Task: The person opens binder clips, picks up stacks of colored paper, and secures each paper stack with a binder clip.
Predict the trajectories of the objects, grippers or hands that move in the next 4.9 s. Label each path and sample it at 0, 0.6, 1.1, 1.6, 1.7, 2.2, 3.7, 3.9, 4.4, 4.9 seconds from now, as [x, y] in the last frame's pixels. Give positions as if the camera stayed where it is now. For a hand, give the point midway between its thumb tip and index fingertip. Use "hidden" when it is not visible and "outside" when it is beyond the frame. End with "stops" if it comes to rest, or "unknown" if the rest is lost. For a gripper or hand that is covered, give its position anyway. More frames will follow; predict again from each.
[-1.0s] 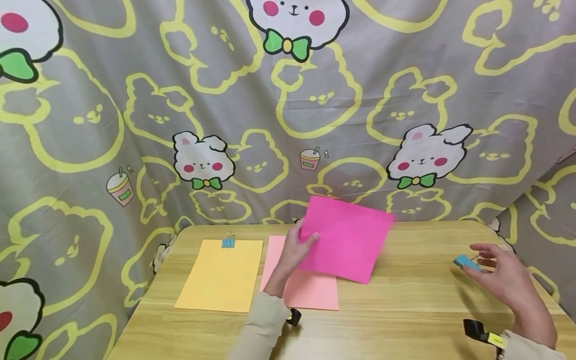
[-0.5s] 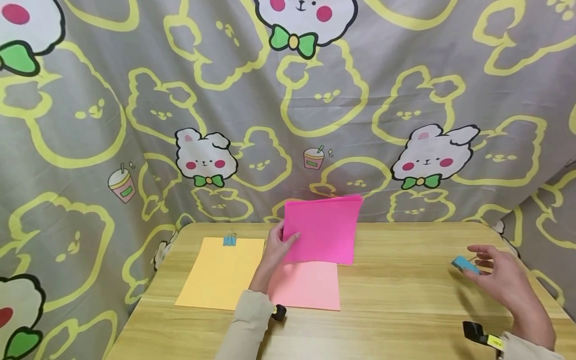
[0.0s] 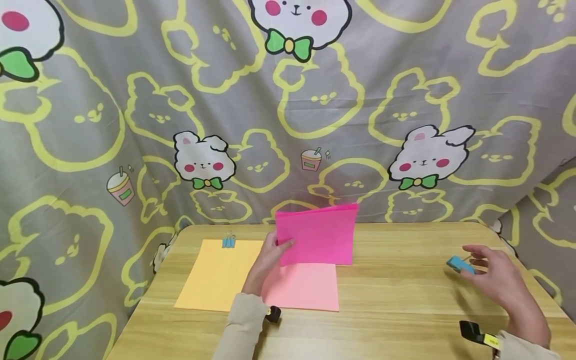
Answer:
large blue binder clip: [461, 265] [458, 266] [457, 265] [455, 266] [453, 265] [452, 266] [430, 256] [427, 255] [415, 249] [401, 244]
right hand: [467, 261] [465, 261] [464, 260] [464, 260] [464, 259] [462, 262] [445, 255] [442, 255] [430, 249] [418, 247]

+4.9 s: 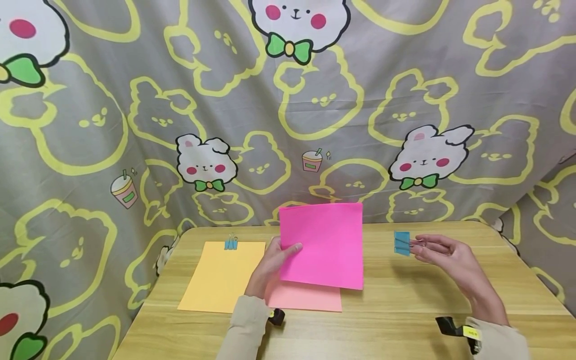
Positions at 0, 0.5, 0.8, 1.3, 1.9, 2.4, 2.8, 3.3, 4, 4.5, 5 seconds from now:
magenta paper stack: [322, 245] [323, 244] [323, 244] [324, 246] [328, 249] [331, 250] [333, 250] [334, 250] [360, 261] [394, 278] hidden
large blue binder clip: [402, 243] [389, 242] [386, 245] [377, 248] [374, 250] [369, 250] [370, 251] [371, 251] [392, 247] [410, 246] hidden
left hand: [303, 245] [303, 244] [303, 244] [305, 245] [309, 246] [311, 247] [313, 249] [314, 250] [317, 245] [342, 274] unknown
right hand: [419, 246] [407, 245] [403, 248] [396, 251] [391, 251] [387, 251] [387, 251] [387, 250] [407, 236] [424, 233] unknown

